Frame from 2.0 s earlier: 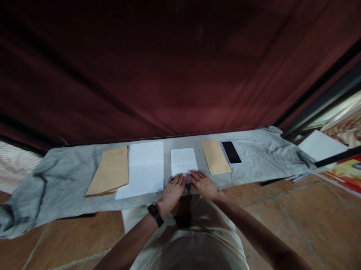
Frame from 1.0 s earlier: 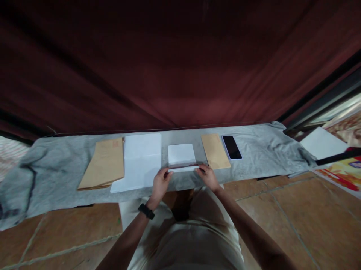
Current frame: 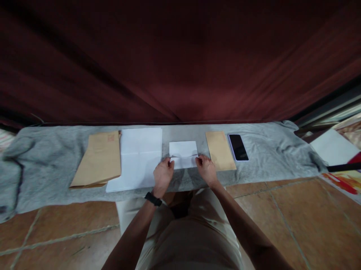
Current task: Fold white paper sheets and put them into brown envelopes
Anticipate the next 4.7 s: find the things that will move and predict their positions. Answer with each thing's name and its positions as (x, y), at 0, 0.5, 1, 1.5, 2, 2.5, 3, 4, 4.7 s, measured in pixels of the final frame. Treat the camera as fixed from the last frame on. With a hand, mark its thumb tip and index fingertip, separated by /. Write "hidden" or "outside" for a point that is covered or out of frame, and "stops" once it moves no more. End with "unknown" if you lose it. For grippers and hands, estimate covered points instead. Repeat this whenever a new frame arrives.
folded white paper sheet: (184, 154) (183, 155) (183, 153) (183, 152) (184, 160) stops
left hand: (172, 162)/(171, 164) (172, 162)/(171, 161) (172, 157)/(171, 158) (172, 156)/(172, 156) (171, 177)/(178, 174) (177, 186)/(184, 175) (181, 184)/(190, 174) (175, 183)/(183, 173) (185, 181)/(185, 170)
right hand: (198, 159)/(197, 159) (183, 175)/(180, 164) (187, 167)/(185, 157) (187, 166)/(186, 155) (200, 167)/(196, 162) (180, 168)/(176, 161) (178, 151)/(176, 144) (194, 174)/(191, 163) (194, 181)/(186, 173)

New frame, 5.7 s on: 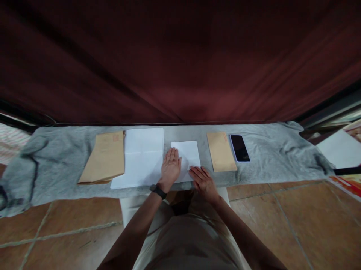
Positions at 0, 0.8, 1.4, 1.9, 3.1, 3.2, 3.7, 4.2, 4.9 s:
folded white paper sheet: (185, 160) (186, 161) (185, 156) (184, 154) (184, 151) stops
left hand: (181, 160)/(178, 151) (175, 182)/(179, 175) (172, 166)/(173, 168) (173, 159)/(173, 160) (172, 148)/(171, 148) (172, 147)/(171, 148) (172, 146)/(171, 146) (178, 154)/(178, 147) (184, 169)/(186, 157)
right hand: (195, 181)/(188, 172) (197, 179)/(191, 175) (200, 164)/(198, 165) (198, 157)/(199, 161) (199, 148)/(202, 145) (197, 151)/(199, 144) (186, 161)/(186, 152) (188, 161)/(185, 153) (176, 158)/(174, 151)

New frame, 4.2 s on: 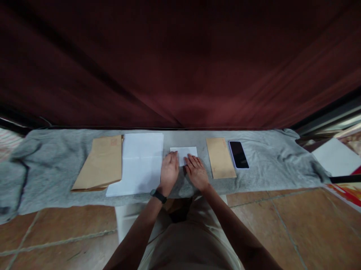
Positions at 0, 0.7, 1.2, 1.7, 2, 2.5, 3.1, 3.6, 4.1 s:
left hand: (177, 160)/(177, 153) (183, 176)/(186, 163) (179, 174)/(175, 162) (183, 161)/(179, 150) (183, 168)/(181, 158) (186, 170)/(187, 160) stops
right hand: (187, 167)/(185, 159) (176, 164)/(174, 157) (189, 162)/(190, 153) (191, 163)/(193, 153) (193, 162)/(195, 152) stops

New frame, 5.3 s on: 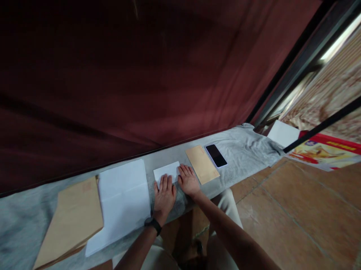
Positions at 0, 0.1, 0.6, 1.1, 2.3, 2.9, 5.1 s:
left hand: (173, 188)/(172, 177) (173, 188)/(172, 177) (172, 188)/(172, 178) (173, 189)/(172, 178) (169, 192)/(166, 180) (168, 182)/(165, 172) (161, 186)/(156, 174)
right hand: (179, 177)/(178, 168) (179, 177)/(179, 168) (180, 178)/(178, 169) (178, 178)/(176, 169) (173, 181)/(172, 172) (169, 181)/(164, 172) (180, 183)/(177, 188)

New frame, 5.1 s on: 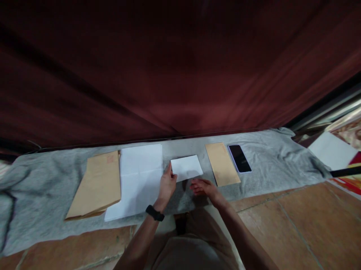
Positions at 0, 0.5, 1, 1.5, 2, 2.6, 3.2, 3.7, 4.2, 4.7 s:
left hand: (176, 175)/(173, 162) (174, 173)/(172, 161) (189, 172)/(186, 162) (183, 172)/(177, 161) (188, 185)/(183, 172) (184, 187)/(185, 173) (187, 190)/(186, 176) (185, 192)/(182, 179) (188, 176)/(186, 165) (186, 177)/(183, 165)
right hand: (196, 178)/(191, 182) (189, 176)/(187, 166) (192, 171)/(189, 163) (190, 170)/(193, 159) (192, 170)/(195, 159) (185, 181)/(184, 170) (195, 183)/(194, 171) (196, 189)/(195, 176) (193, 174)/(191, 164) (194, 168)/(197, 159)

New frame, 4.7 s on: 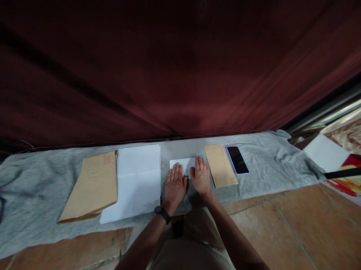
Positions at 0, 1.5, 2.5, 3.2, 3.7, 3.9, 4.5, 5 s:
left hand: (185, 178)/(182, 166) (187, 193)/(185, 179) (176, 179)/(174, 170) (195, 196)/(195, 182) (191, 200)/(186, 184) (189, 200)/(182, 184) (189, 189)/(187, 174) (182, 174)/(182, 175)
right hand: (193, 169)/(196, 160) (198, 169)/(196, 171) unknown

